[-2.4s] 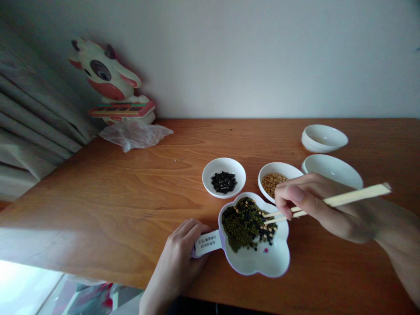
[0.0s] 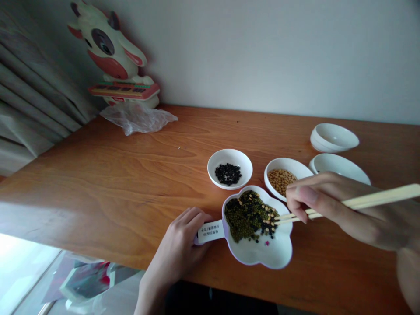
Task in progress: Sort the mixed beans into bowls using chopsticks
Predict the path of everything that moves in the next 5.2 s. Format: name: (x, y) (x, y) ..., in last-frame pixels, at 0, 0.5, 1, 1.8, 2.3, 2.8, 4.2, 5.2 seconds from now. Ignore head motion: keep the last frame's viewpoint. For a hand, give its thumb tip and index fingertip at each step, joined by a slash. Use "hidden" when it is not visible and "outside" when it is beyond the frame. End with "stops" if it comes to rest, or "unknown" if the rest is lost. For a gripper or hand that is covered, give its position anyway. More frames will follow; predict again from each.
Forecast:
pair of wooden chopsticks: (346, 206) (346, 204) (346, 221) (346, 224) (348, 223) (347, 215) (350, 230) (345, 212)
right hand: (296, 200)/(311, 224) (296, 198)/(306, 220) (288, 216)/(313, 231) (290, 221)/(311, 233) (287, 216)/(310, 233) (295, 209)/(310, 226) (289, 226)/(314, 239) (292, 205)/(308, 224)

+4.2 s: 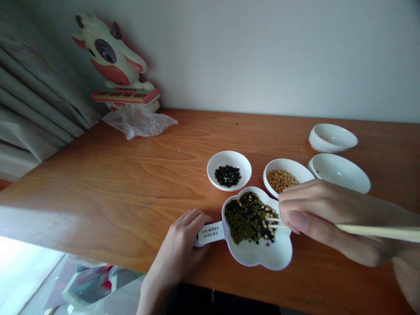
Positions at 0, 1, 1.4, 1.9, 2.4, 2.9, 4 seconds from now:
pair of wooden chopsticks: (345, 228) (341, 212) (357, 237) (359, 292) (344, 292) (344, 290) (322, 202)
right hand: (286, 226)/(311, 238) (288, 205)/(306, 224) (347, 219)/(329, 236) (366, 266)/(328, 277) (366, 282)/(314, 272) (363, 274)/(314, 272) (345, 170)/(286, 197)

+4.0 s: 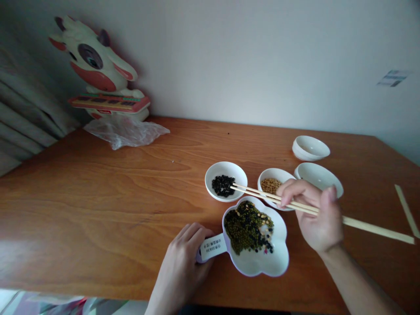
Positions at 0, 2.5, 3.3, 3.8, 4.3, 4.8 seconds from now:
pair of wooden chopsticks: (315, 211) (307, 221) (313, 231) (311, 229) (299, 190) (304, 210)
black bean: hidden hidden hidden (260, 227) (244, 180) hidden
right hand: (331, 184)/(284, 207) (335, 209)/(319, 231) (333, 222)/(312, 242) (351, 211)/(320, 239) (369, 175)/(305, 197) (374, 213)/(310, 216)

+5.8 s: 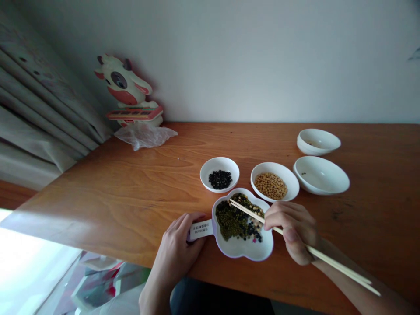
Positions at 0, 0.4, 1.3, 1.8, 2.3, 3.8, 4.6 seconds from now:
pair of wooden chopsticks: (303, 245) (306, 234) (283, 228) (283, 226) (282, 225) (296, 230) (301, 217)
right hand: (283, 234)/(267, 236) (303, 226)/(272, 229) (286, 223)/(266, 231) (281, 215)/(266, 228) (294, 217)/(268, 227) (279, 210)/(266, 225) (326, 207)/(290, 222)

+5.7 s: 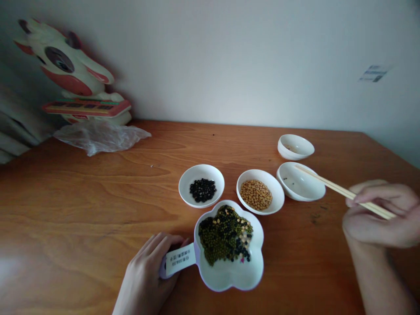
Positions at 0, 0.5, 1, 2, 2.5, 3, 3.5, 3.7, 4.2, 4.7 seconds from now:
pair of wooden chopsticks: (352, 196) (285, 253) (286, 251) (285, 258) (274, 257) (277, 259) (285, 245) (285, 242) (286, 247) (286, 242)
right hand: outside/(356, 204) (291, 243)/(263, 252) (284, 234)/(259, 249) (280, 245)/(258, 251) (267, 255)/(254, 254) (272, 255)/(256, 255) (281, 225)/(262, 246) (288, 220)/(259, 244) (278, 225)/(256, 248) (249, 224)/(254, 243)

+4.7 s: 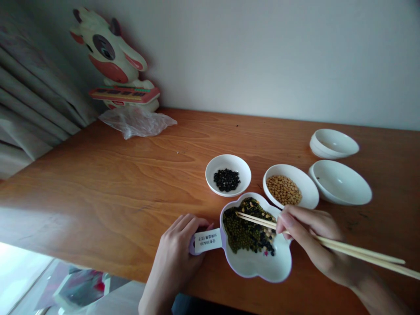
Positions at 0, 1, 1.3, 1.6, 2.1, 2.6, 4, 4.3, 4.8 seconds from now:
pair of wooden chopsticks: (327, 243) (334, 223) (330, 223) (325, 216) (324, 218) (329, 197) (307, 199) (305, 204) (305, 209)
right hand: (281, 219)/(284, 238) (270, 206)/(293, 225) (267, 202)/(285, 220) (269, 196)/(277, 224) (267, 196)/(280, 224) (279, 180)/(280, 212) (280, 177)/(275, 213) (276, 180)/(273, 216) (273, 183)/(271, 219)

